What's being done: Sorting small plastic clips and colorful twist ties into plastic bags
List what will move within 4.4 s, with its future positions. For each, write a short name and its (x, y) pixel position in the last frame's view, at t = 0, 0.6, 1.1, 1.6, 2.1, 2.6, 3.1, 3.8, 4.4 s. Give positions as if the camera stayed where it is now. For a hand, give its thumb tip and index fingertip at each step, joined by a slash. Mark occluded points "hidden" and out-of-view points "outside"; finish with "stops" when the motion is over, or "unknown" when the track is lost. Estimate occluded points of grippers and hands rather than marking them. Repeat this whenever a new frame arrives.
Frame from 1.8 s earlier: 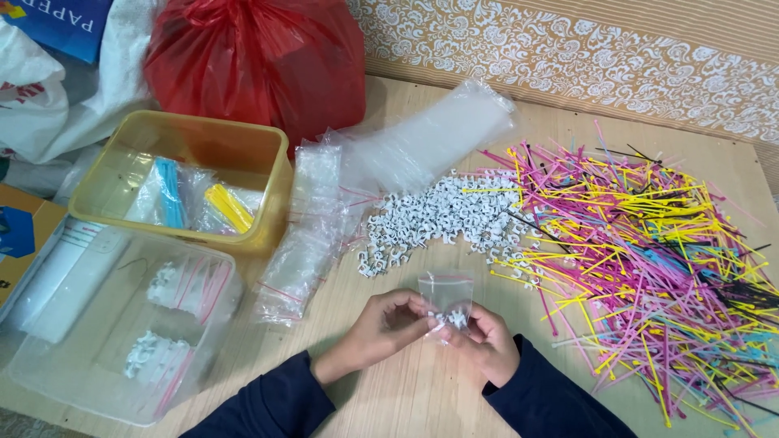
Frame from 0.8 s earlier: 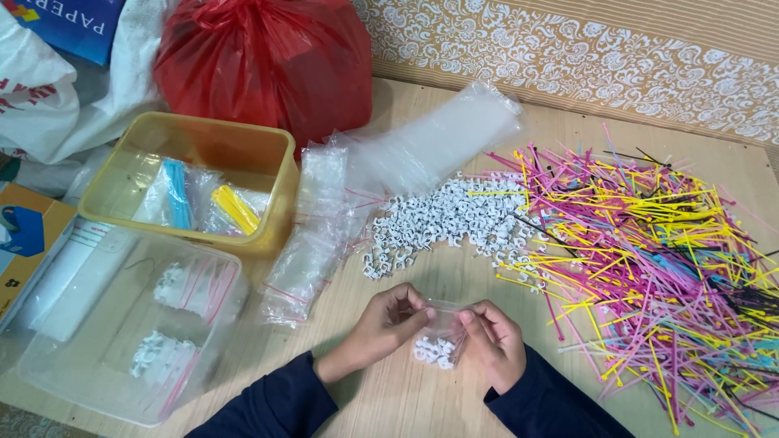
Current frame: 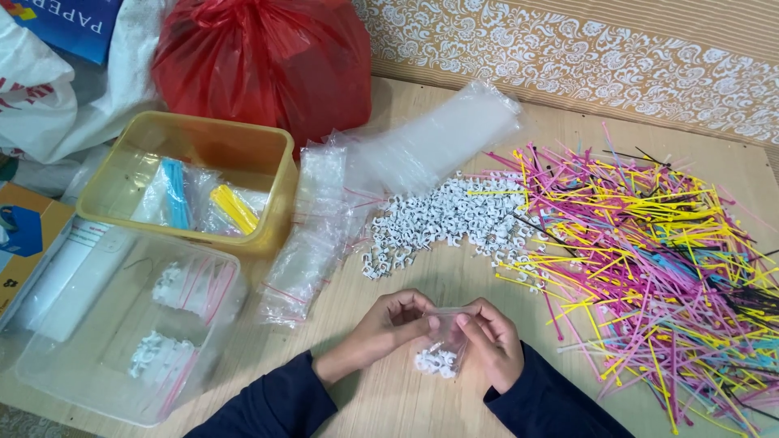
small zip bag of white clips: (441, 344) (442, 358) (435, 341) (437, 348) (437, 341) (430, 327) (407, 321) (187, 305) (153, 346)
left hand: (438, 323)/(438, 320) (442, 330)/(439, 333) (428, 311)/(423, 322) (436, 321)/(425, 333) (433, 316)/(425, 329) (433, 348)/(433, 329) (402, 354)/(398, 338) (109, 368)/(105, 365) (32, 401)/(52, 378)
right hand: (461, 317)/(458, 328) (452, 328)/(450, 334) (462, 320)/(458, 335) (457, 332)/(453, 338) (461, 324)/(444, 328) (438, 347)/(435, 309) (416, 343)/(417, 338) (181, 331)/(185, 320) (162, 325)/(120, 339)

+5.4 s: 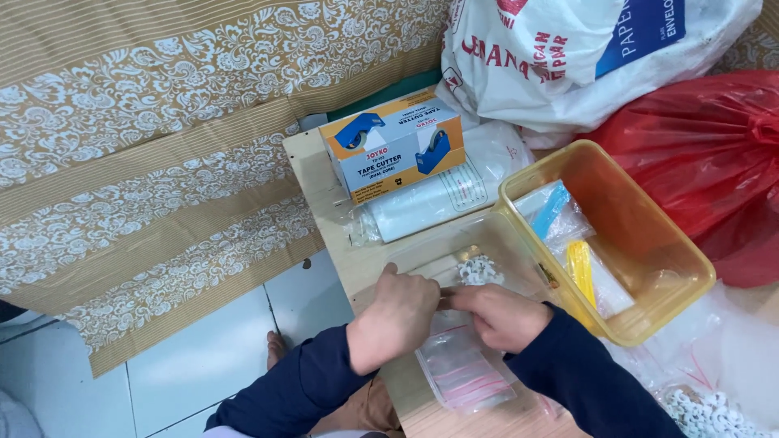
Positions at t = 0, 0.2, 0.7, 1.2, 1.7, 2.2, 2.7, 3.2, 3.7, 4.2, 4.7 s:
small zip bag of white clips: (448, 324) (450, 328) (452, 334) (428, 304) stops
left hand: (411, 310)/(424, 315) (417, 322)/(418, 333) (430, 329)/(435, 323) (508, 371)/(510, 363) outside outside outside outside outside outside outside
right hand: (476, 314)/(433, 305) (438, 331)/(429, 306) (457, 324)/(447, 298) (534, 378)/(540, 344) outside outside outside outside outside outside outside

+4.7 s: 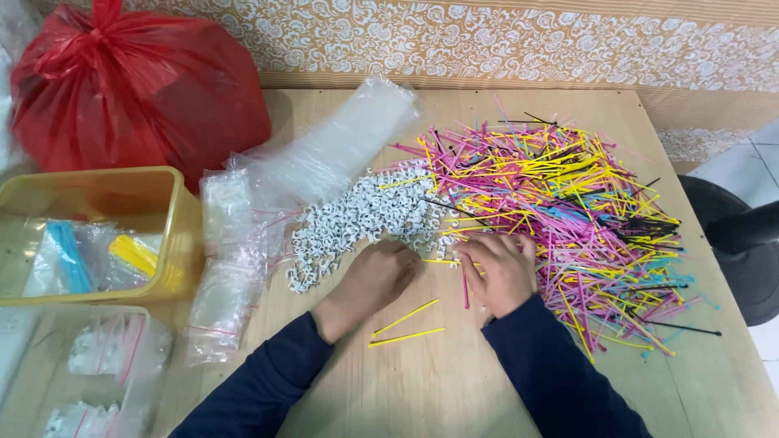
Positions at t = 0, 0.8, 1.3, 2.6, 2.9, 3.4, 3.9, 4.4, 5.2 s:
bunch of yellow ties: hidden hidden (400, 342) (419, 336) stops
yellow tie: (441, 262) (423, 281) (398, 337) hidden hidden hidden hidden hidden hidden
left hand: (411, 273)/(412, 264) (384, 285)/(379, 283) (373, 332)/(372, 334) (432, 213)/(432, 212) (385, 293)/(387, 299) (406, 274)/(409, 268) (452, 221)/(457, 223) (423, 225)/(430, 221) (436, 235)/(438, 236)
right hand: (461, 256)/(458, 250) (449, 251)/(447, 245) (455, 332)/(439, 327) (495, 236)/(494, 232) (468, 311)/(460, 313) (490, 259)/(488, 246) (502, 233)/(501, 227) (529, 230)/(518, 225) (500, 251)/(493, 239)

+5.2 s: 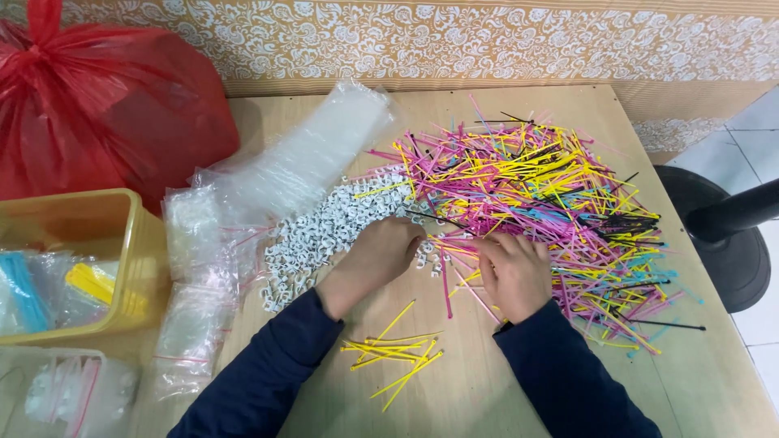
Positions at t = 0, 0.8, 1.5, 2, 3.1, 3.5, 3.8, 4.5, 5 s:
left hand: (414, 243)/(416, 244) (402, 242)/(399, 235) (360, 355)/(363, 346) (452, 296)/(443, 290) (381, 298)/(383, 304) (398, 312)/(398, 306) (436, 247)/(437, 243) (442, 249)/(441, 246) (412, 278)/(408, 279)
right hand: (480, 256)/(472, 244) (508, 268)/(503, 265) (448, 337)/(441, 329) (476, 284)/(471, 279) (460, 337)/(467, 333) (470, 284)/(463, 278) (478, 258)/(476, 250) (480, 253)/(478, 244) (465, 287)/(462, 282)

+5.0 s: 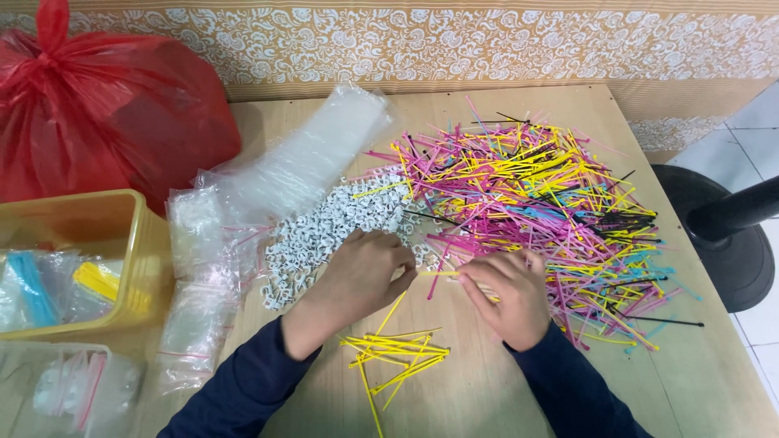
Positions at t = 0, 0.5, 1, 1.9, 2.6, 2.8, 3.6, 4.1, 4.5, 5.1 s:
long clear plastic bag: hidden hidden hidden hidden hidden hidden (299, 155) (309, 142) (311, 143) (356, 232)
bunch of yellow ties: (394, 353) (394, 353) (394, 353) (394, 353) (388, 366) (381, 371) (394, 354) stops
yellow tie: (380, 190) (380, 190) (391, 184) (387, 215) hidden hidden hidden hidden hidden hidden
left hand: (410, 271)/(407, 272) (379, 347)/(378, 335) (364, 193)/(368, 194) (356, 223)/(366, 222) (366, 420)/(378, 327) (359, 416)/(372, 324) (317, 234)/(314, 222) (298, 205)/(298, 201) (296, 196)/(298, 193) (338, 283)/(337, 276)
right hand: (462, 278)/(459, 274) (423, 343)/(429, 339) (407, 203)/(400, 194) (423, 228)/(418, 224) (395, 403)/(386, 333) (399, 417)/(378, 338) (335, 236)/(331, 222) (308, 194)/(311, 189) (316, 181)/(316, 183) (378, 259)/(362, 240)

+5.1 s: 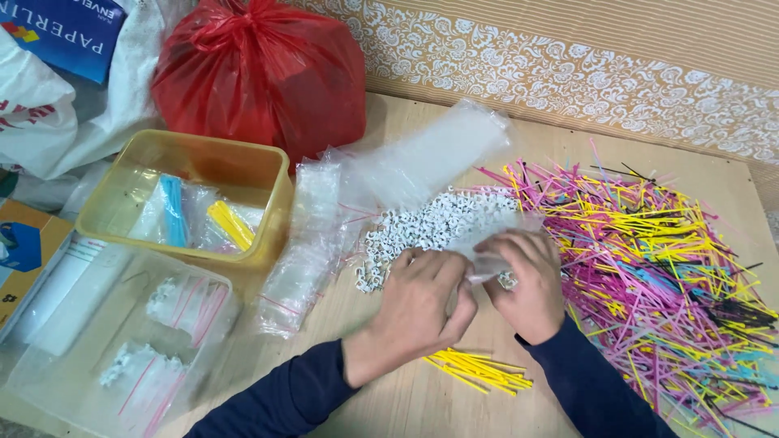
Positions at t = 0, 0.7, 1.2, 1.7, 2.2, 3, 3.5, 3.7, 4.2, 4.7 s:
long clear plastic bag: (493, 243) (462, 308) (451, 300) (428, 310) (440, 309) (432, 316) (449, 332) (451, 344) (446, 317) (446, 322)
left hand: (465, 286)/(464, 279) (385, 278)/(380, 280) (390, 283)/(373, 301) (415, 354)/(393, 360) (442, 358)/(426, 356) (440, 367)/(419, 368) (434, 358)/(439, 352) (431, 359)/(433, 363) (437, 344)/(438, 335) (431, 350)/(429, 344)
right hand: (486, 273)/(478, 251) (542, 297)/(534, 292) (540, 260)/(529, 264) (420, 374)/(440, 346) (484, 332)/(469, 324) (465, 335)/(468, 315) (481, 336)/(470, 340) (482, 350)/(477, 354) (470, 345)/(459, 335) (464, 338)/(459, 316)

